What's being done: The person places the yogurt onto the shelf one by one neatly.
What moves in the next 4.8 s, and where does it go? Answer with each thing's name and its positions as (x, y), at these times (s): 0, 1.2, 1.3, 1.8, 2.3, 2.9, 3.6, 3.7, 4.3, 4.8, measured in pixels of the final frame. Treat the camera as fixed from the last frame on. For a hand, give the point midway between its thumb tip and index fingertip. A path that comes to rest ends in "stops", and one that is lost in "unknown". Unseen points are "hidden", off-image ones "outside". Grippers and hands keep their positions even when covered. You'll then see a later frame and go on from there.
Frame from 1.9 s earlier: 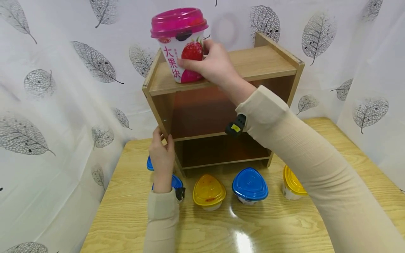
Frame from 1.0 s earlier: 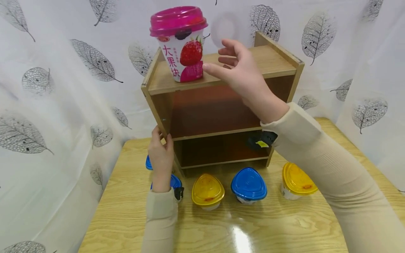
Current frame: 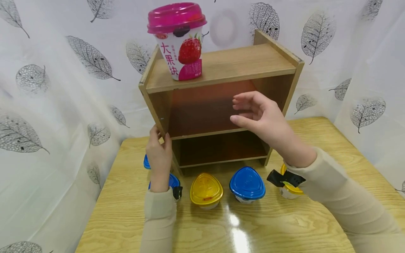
mango yogurt cup with yellow lid: (291, 186) (291, 186) (291, 186) (291, 186) (291, 186) (291, 186) (291, 186) (291, 186) (290, 176) (290, 176)
right hand: (233, 108) (237, 136) (238, 137) (244, 139) (256, 138) (272, 142) (285, 156) (286, 158) (291, 165) (295, 169)

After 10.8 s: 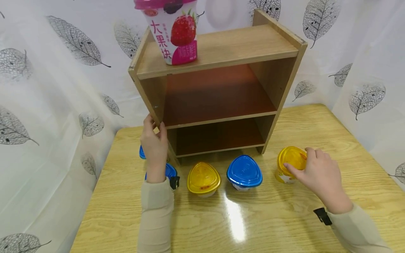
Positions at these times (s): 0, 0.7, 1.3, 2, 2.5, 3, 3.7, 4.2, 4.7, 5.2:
right hand: (297, 160) (292, 157) (294, 161) (294, 158) (295, 158) (297, 156) (302, 154) (302, 153) (300, 151) (300, 149)

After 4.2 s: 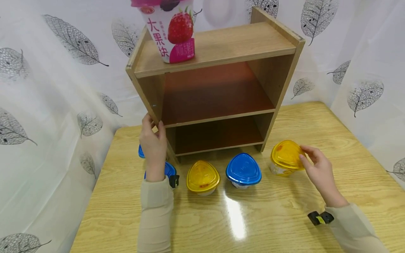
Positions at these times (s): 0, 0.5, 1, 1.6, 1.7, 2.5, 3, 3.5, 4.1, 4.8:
right hand: (301, 150) (299, 148) (298, 147) (299, 151) (298, 153) (297, 159) (293, 160) (289, 161) (285, 165) (285, 164)

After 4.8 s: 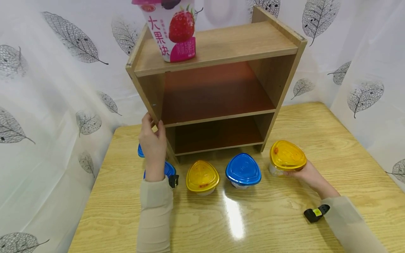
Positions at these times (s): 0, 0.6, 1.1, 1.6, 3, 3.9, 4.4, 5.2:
mango yogurt cup with yellow lid: (287, 158) (292, 155) (296, 151) (299, 144) (319, 116) (340, 71) (333, 46) outside
right hand: (285, 164) (289, 162) (292, 156) (295, 148) (316, 114) (336, 66) unknown

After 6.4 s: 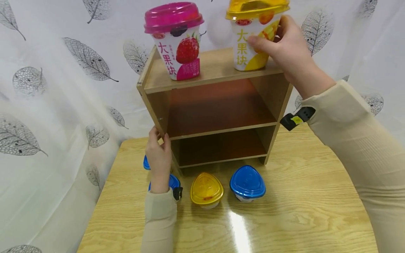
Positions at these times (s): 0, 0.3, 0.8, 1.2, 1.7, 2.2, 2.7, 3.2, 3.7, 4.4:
right hand: (256, 29) (256, 28) (255, 29) (260, 26) (292, 47) (282, 107) (272, 136) (265, 155) (256, 171) (253, 177)

